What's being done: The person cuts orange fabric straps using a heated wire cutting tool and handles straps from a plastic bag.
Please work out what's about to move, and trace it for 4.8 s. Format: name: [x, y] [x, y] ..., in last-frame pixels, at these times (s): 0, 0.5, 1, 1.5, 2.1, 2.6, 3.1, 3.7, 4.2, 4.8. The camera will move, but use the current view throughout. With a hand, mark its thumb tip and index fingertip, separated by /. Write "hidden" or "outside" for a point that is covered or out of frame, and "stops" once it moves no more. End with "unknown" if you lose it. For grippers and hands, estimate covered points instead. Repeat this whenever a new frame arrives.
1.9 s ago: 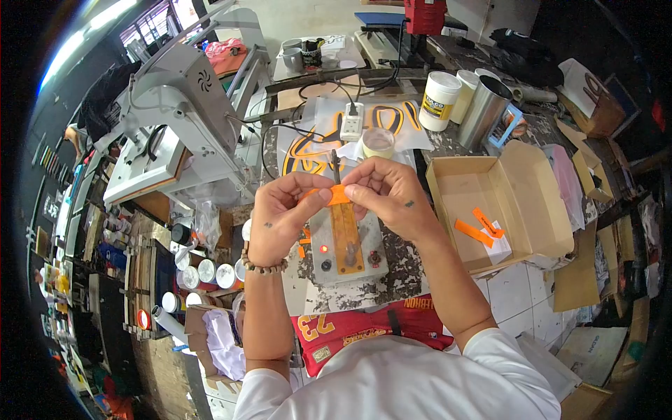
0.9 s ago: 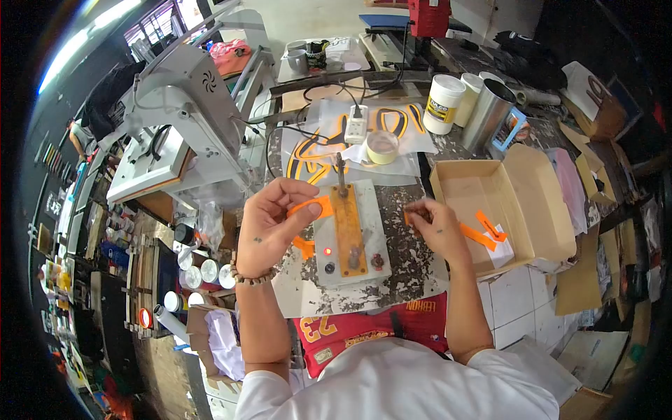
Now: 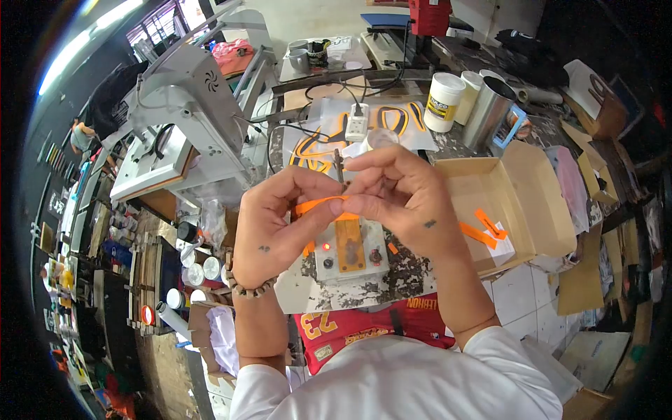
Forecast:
orange printed fabric strap: [320, 206] [334, 199] [341, 201] [343, 196] [340, 198] [341, 199] [333, 200] [268, 232] [240, 281] [247, 302]
short orange strap piece: hidden hidden hidden hidden hidden hidden hidden [477, 200] [485, 222] [485, 222]
left hand: [336, 201]/[332, 186] [333, 198]/[333, 184] [325, 193]/[323, 185] [329, 194]/[327, 185] [324, 196]/[322, 188] unknown
right hand: [351, 199]/[350, 170] [364, 193]/[357, 165] [366, 190]/[361, 179] [366, 185]/[362, 182] [363, 187]/[359, 184] [365, 186]/[361, 183] [364, 189]/[360, 187] [480, 198]/[480, 189] [501, 231]/[500, 232] [400, 370]/[404, 361]

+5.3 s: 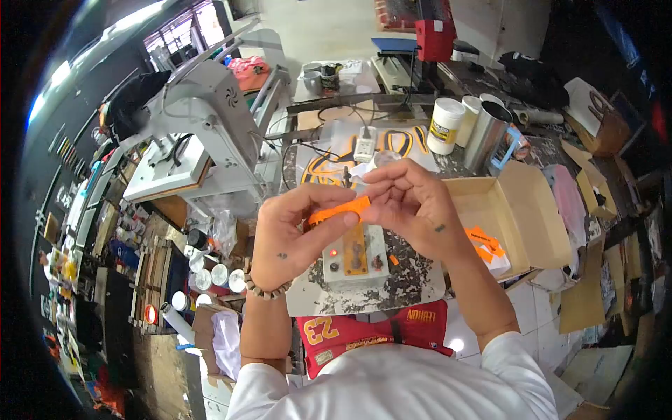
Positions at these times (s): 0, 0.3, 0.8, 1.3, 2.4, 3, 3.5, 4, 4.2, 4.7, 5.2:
orange printed fabric strap: [341, 210] [350, 185] [353, 183] [357, 201] [356, 212] [360, 213] [457, 211] [468, 237] hidden hidden hidden
left hand: [349, 214]/[347, 192] [331, 182]/[328, 170] [342, 176]/[338, 168] [339, 197]/[341, 190] [340, 205]/[340, 202] [342, 206]/[343, 203] [296, 232]/[298, 228] [248, 300]/[245, 300] [258, 317]/[253, 319] [271, 306]/[267, 306] [229, 316]/[229, 311]
right hand: [367, 210]/[368, 180] [387, 173]/[384, 148] [367, 186]/[363, 166] [365, 200]/[359, 190] [364, 207]/[362, 201] [365, 210]/[363, 204] [452, 209]/[452, 204] [468, 230]/[471, 221] [468, 250]/[468, 242] [399, 288]/[400, 286] [395, 290]/[397, 287]

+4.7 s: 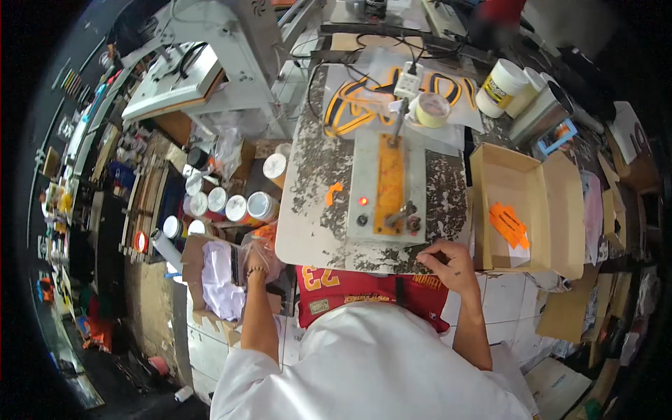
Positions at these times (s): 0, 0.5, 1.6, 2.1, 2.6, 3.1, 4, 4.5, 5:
left hand: [268, 239]/[264, 239] [222, 251]/[222, 245] [288, 226]/[291, 226] [288, 218]/[286, 218] [254, 259]/[255, 257] [279, 242]/[277, 240] [237, 267]/[236, 258] [240, 272]/[234, 259] [240, 263]/[238, 258]

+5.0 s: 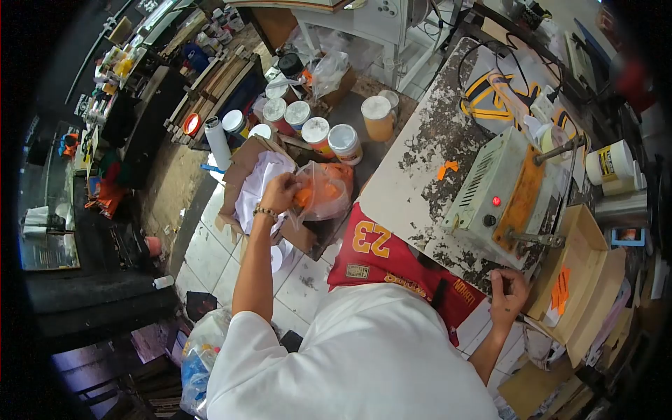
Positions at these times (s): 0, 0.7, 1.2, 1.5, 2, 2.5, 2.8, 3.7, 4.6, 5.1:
long orange fabric strap: [301, 195] [352, 197] [474, 322] [549, 326] [550, 370] [619, 276] [624, 247] [615, 216] [584, 273] [319, 257]
left hand: [297, 188]/[298, 182] [338, 219]/[340, 202] [451, 329]/[474, 305] [496, 305]/[526, 286] [567, 361]/[578, 364] [627, 280]/[634, 270] [626, 222]/[632, 208] [598, 190]/[619, 203] [401, 87]/[393, 101] [332, 273]/[342, 257]
right hand: [496, 271]/[498, 271] [479, 333]/[487, 320] [496, 330]/[507, 323] [564, 339]/[569, 334] [560, 360]/[595, 312] [608, 273]/[624, 243] [628, 257]/[632, 236] [610, 236]/[625, 251] [606, 319]/[623, 325] [330, 258]/[340, 254]

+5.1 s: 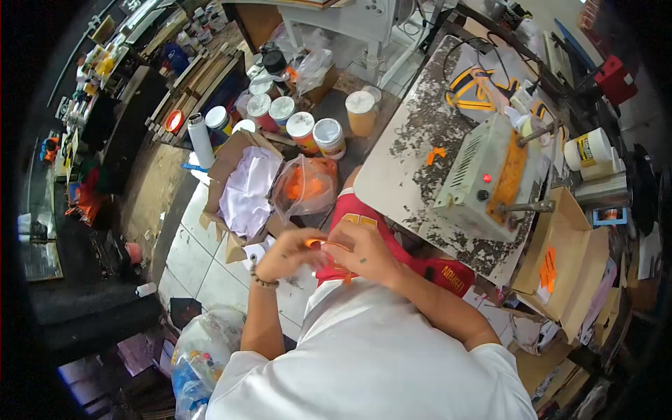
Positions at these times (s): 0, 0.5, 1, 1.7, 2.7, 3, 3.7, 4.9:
long orange fabric strap: [315, 244] [303, 183] hidden hidden hidden hidden hidden hidden
left hand: [329, 260]/[337, 243] [302, 197]/[299, 188] [324, 185]/[323, 177] [324, 195]/[325, 185] [321, 203]/[326, 192] [327, 197]/[327, 187] [296, 171]/[303, 172] [290, 176]/[291, 167]
right hand: [327, 244]/[336, 239] [318, 206]/[309, 196] [325, 229]/[325, 227] [331, 226]/[331, 225] [334, 220]/[335, 217] [326, 216]/[325, 212] [328, 204]/[332, 196] [342, 196]/[343, 180]

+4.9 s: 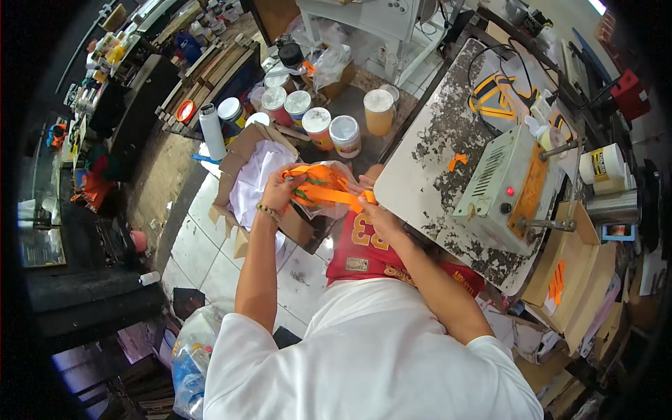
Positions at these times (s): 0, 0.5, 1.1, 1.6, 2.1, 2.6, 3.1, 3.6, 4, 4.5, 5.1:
bundle of orange and green straps: [314, 185] [304, 182] [285, 185] [288, 186] [293, 179] [298, 180] [287, 185] [283, 164] [275, 158] [294, 173] [309, 179]
left hand: [305, 174]/[307, 164] [295, 171]/[299, 167] [276, 175]/[284, 163] [276, 169]/[289, 162] [275, 165]/[288, 157] [291, 170]/[298, 164] [269, 170]/[292, 161] [263, 156]/[286, 143] [257, 156]/[275, 140] [290, 175]/[301, 157] [284, 159]/[319, 164]
right hand: [359, 197]/[360, 180] [371, 189]/[365, 187] [347, 190]/[344, 179] [308, 174]/[308, 168] [340, 168]/[335, 164] [335, 169]/[335, 164] [345, 171]/[339, 166] [313, 188]/[315, 188] [338, 178]/[334, 185] [338, 177]/[343, 186] [313, 172]/[320, 174]

